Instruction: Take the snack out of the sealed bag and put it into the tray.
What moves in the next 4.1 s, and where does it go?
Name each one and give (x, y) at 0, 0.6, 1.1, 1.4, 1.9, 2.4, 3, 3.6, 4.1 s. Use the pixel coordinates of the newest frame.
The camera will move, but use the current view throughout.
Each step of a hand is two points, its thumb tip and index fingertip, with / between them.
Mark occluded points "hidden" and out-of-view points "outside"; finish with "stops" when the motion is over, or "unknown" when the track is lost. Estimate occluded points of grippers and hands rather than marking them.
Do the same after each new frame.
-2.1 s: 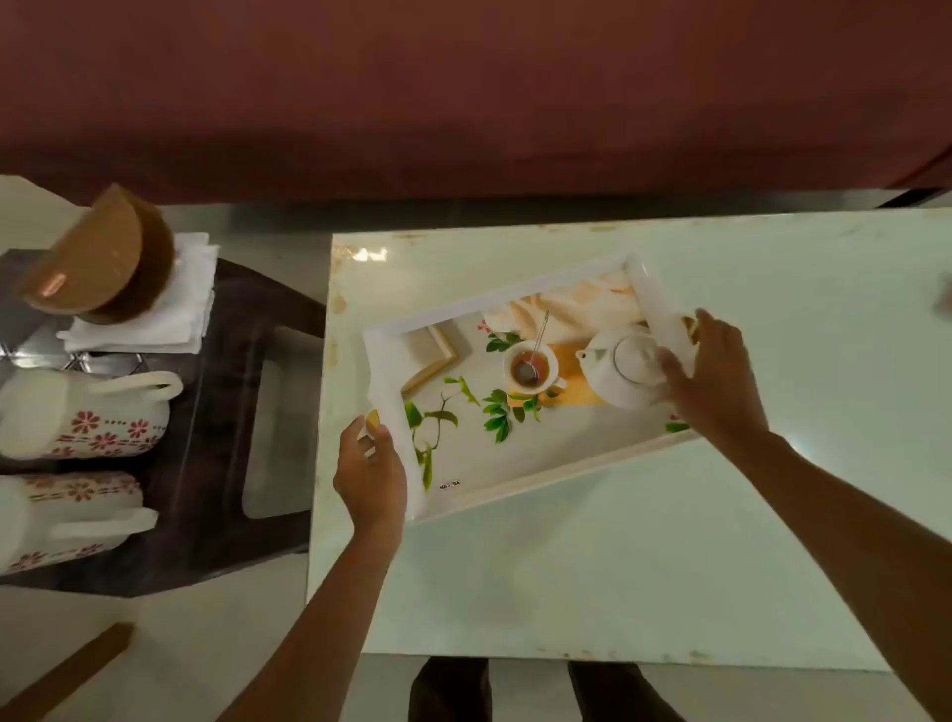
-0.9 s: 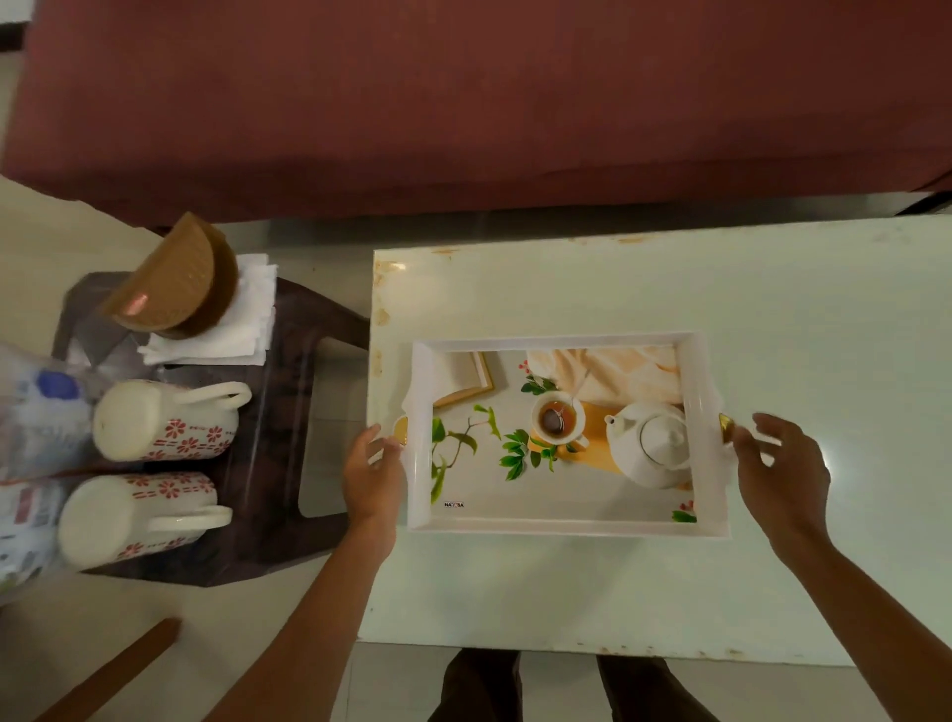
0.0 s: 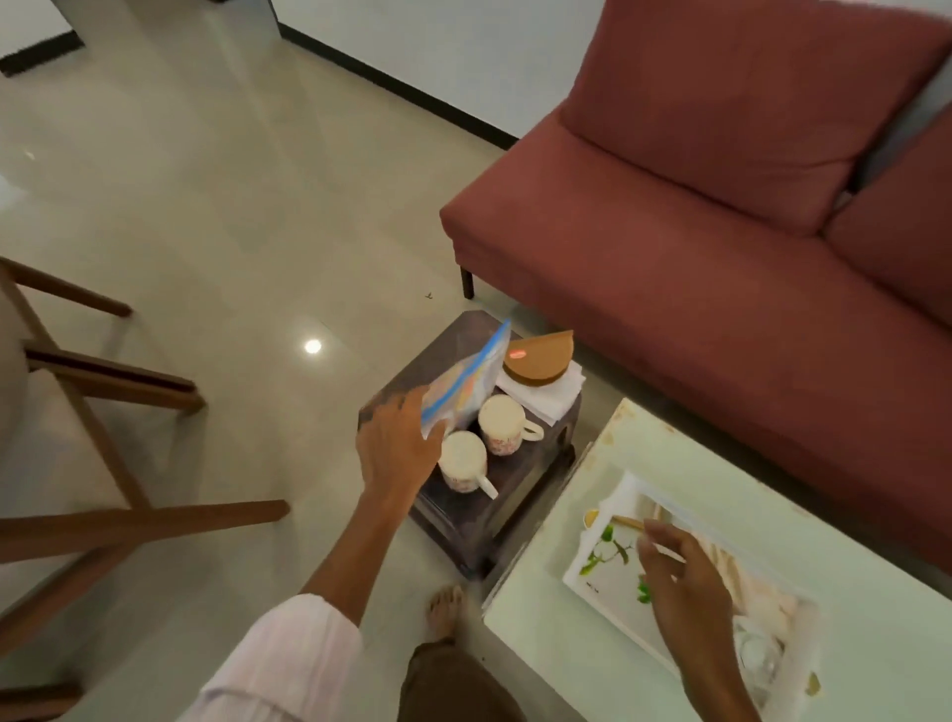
clear zip bag with blue seal: (464, 384) (483, 344) (644, 577) (665, 637) outside (713, 700) (689, 667) (697, 687) (640, 701)
orange Kurkure snack packet: hidden hidden hidden hidden hidden hidden (805, 708) (810, 695) (727, 648)
left hand: (447, 419)/(424, 396) (443, 367)/(434, 365) (628, 565)/(613, 533) (741, 647)/(715, 626) (818, 716)/outside (768, 701)/(775, 693) (633, 611)/(659, 621) (733, 675)/(706, 645) (651, 665)/(647, 650)
right hand: (645, 535)/(642, 525) (514, 407)/(514, 405) (638, 547)/(636, 552) (692, 655)/(694, 666) outside outside outside outside (715, 675)/(699, 660)

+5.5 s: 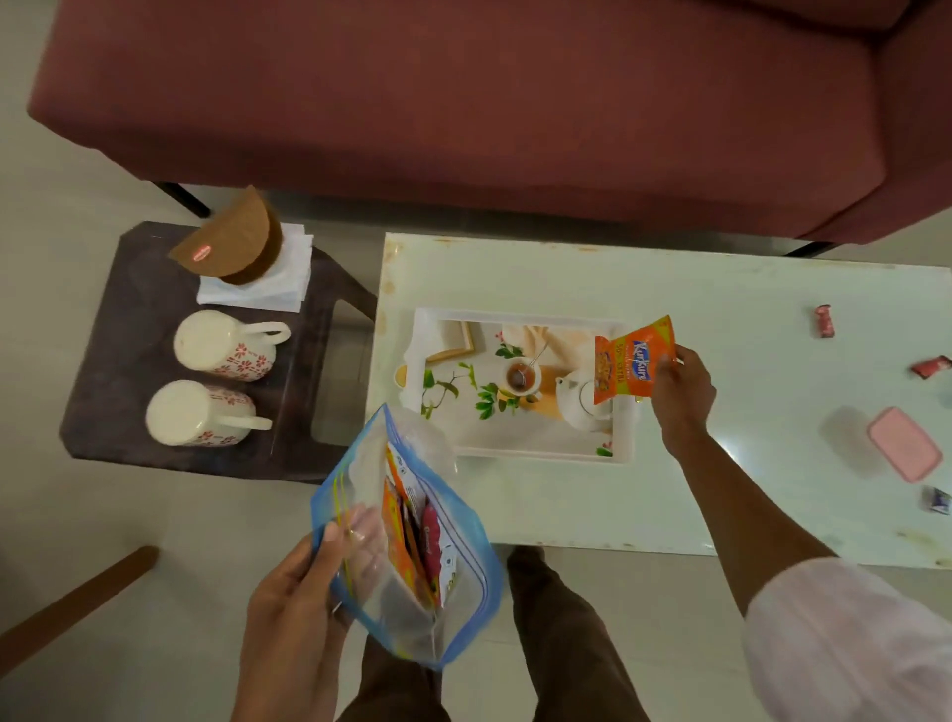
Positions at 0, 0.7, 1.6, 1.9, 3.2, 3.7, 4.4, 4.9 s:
clear zip bag with blue seal: (409, 536) (466, 536) (392, 518) (361, 519) (519, 504) (474, 516) (400, 522) (434, 519)
orange Kurkure snack packet: (634, 362) (626, 346) (639, 339) stops
pink snack packet: (430, 539) (488, 536) (409, 520) (351, 530) (635, 433) stops
orange Kurkure snack packet: hidden hidden hidden hidden hidden (465, 476) (400, 508) (633, 352)
left hand: (339, 532)/(361, 513) (407, 528)/(432, 516) (344, 513)/(358, 503) (315, 509)/(334, 495) (449, 490)/(454, 474) (432, 501)/(441, 491) (352, 501)/(373, 511) (368, 503)/(385, 492)
right hand: (668, 353)/(664, 349) (668, 352)/(684, 349) (422, 514)/(435, 508) (389, 526)/(412, 559) (669, 433)/(677, 446) (463, 523)/(468, 487) (391, 520)/(410, 495) (650, 345)/(656, 348)

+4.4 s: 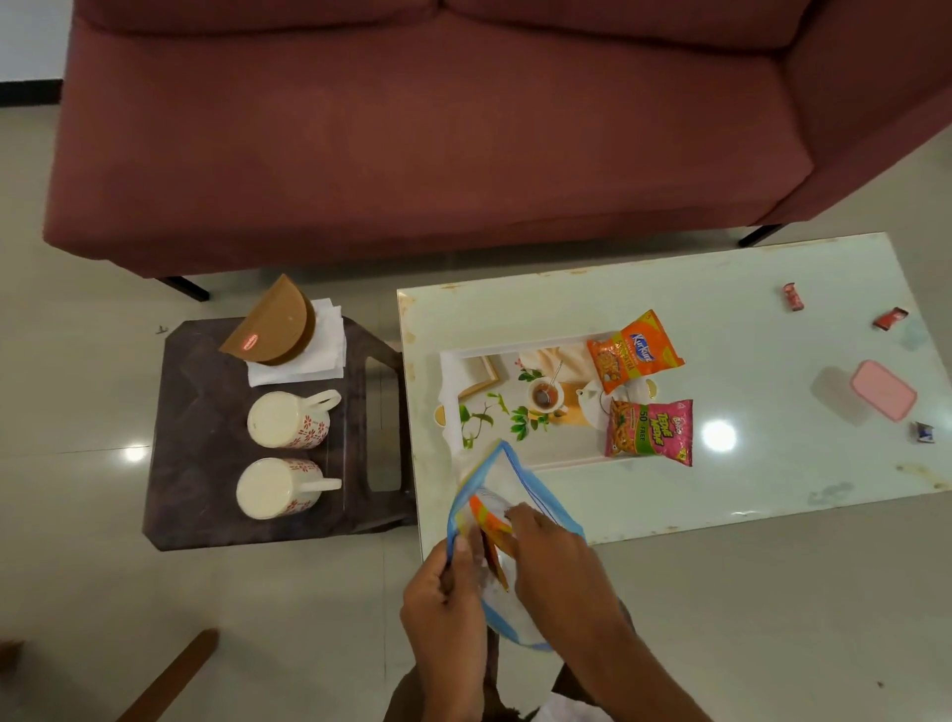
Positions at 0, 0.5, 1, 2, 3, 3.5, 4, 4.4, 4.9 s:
clear zip bag with blue seal: (506, 539) (531, 531) (572, 551) (495, 548) (485, 538) (540, 537) (586, 537) (542, 554) (523, 547)
orange Kurkure snack packet: (495, 529) (649, 360) (604, 358) (611, 351) stops
orange Kurkure snack packet: hidden hidden hidden (485, 550) (636, 410) (630, 430) stops
orange Kurkure snack packet: hidden hidden hidden hidden (497, 523) (547, 527) (572, 515) (515, 569) (535, 541)
left hand: (464, 529)/(480, 534) (473, 529)/(488, 517) (514, 562)/(531, 551) (442, 560)/(454, 543) (432, 545)/(442, 531) (489, 545)/(505, 534) (544, 547)/(548, 532) (506, 546)/(516, 534) (490, 537)/(493, 533)
right hand: (494, 539)/(501, 516) (663, 351)/(667, 351) (611, 334)/(624, 336) (493, 519)/(502, 539) (664, 399)/(667, 391) (657, 434)/(665, 424) (563, 558)/(554, 514) (526, 545)/(519, 546) (525, 562)/(549, 547)

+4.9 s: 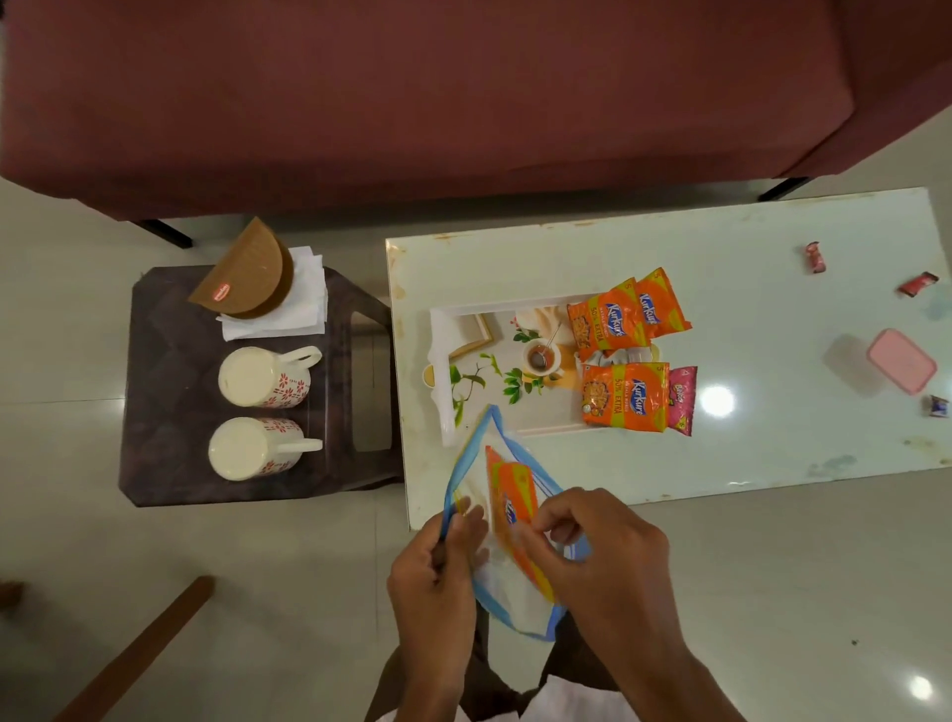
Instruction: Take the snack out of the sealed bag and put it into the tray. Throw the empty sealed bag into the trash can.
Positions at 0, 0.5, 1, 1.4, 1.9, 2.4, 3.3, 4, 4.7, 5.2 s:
clear zip bag with blue seal: (506, 524) (516, 528) (545, 549) (561, 549) (641, 565) (723, 614) outside outside outside (949, 396)
orange Kurkure snack packet: (519, 518) (615, 317) (586, 324) stops
left hand: (470, 513)/(475, 507) (470, 524)/(477, 514) (498, 554)/(505, 538) (514, 547)/(527, 530) (625, 558)/(641, 544) (632, 639)/(600, 566) outside outside outside outside
right hand: (507, 543)/(533, 528) (654, 286)/(653, 285) (606, 299)/(609, 297) (652, 311)/(648, 309) (618, 624)/(607, 478) (764, 586)/(772, 557) outside/(951, 707) outside outside outside

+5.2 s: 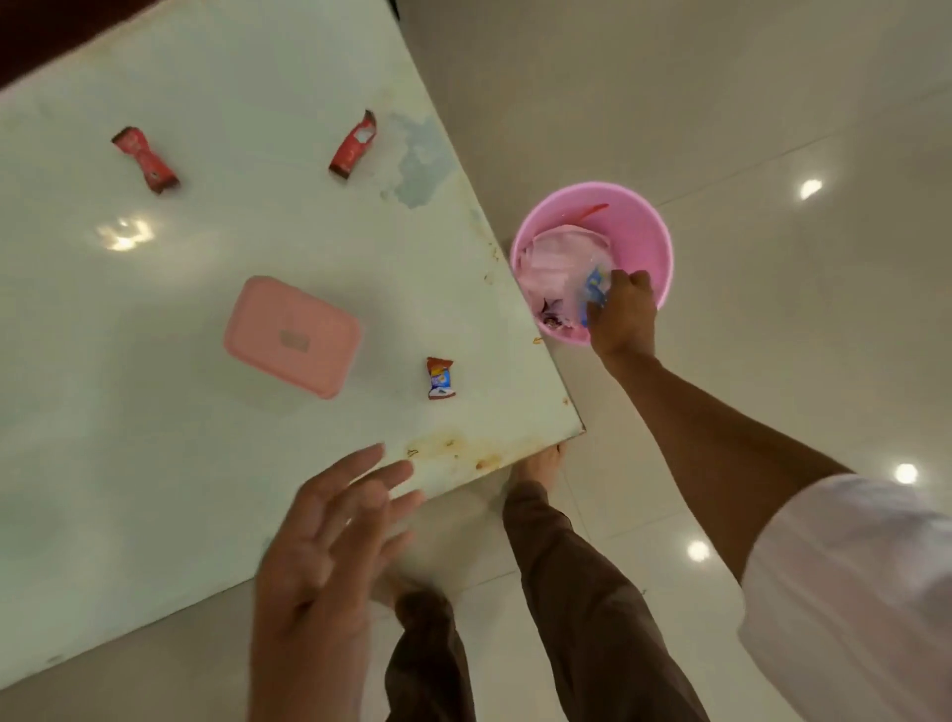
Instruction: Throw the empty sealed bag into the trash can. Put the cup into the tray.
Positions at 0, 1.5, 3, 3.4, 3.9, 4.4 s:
left hand: (384, 498)/(387, 454) outside outside outside outside outside
right hand: (599, 305)/(612, 281) outside outside outside outside outside

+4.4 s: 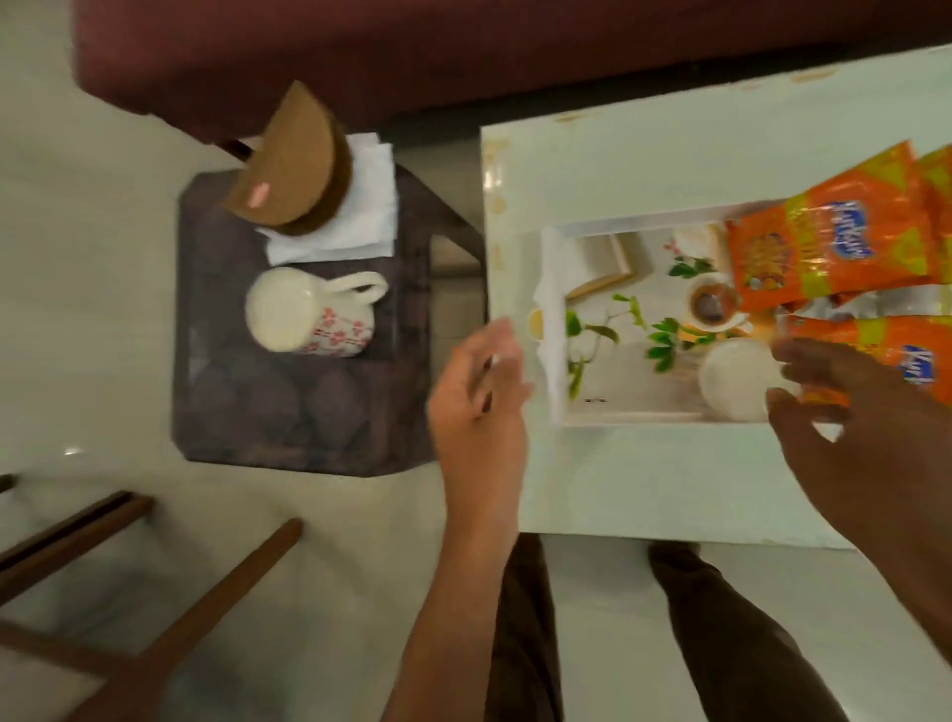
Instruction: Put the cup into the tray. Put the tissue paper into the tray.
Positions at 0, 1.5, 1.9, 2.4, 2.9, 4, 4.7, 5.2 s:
white mug with red flowers: (309, 313) (704, 289) stops
brown semicircular napkin holder: (293, 164) (293, 164) (293, 164) (293, 164) (309, 155) (583, 353) (598, 342) (504, 288)
left hand: (514, 346)/(510, 324) (682, 292)/(659, 303) (686, 287)/(664, 292) (587, 277)/(569, 265) (324, 172)/(256, 97) (564, 342)/(606, 329) (552, 292)/(589, 301) (300, 272)/(315, 261)
right hand: (769, 393)/(768, 346) (748, 261)/(725, 244) (740, 275)/(722, 234) (769, 234)/(743, 214) (535, 378)/(523, 347) (611, 346)/(577, 341) (651, 287)/(629, 287) (455, 278)/(468, 268)

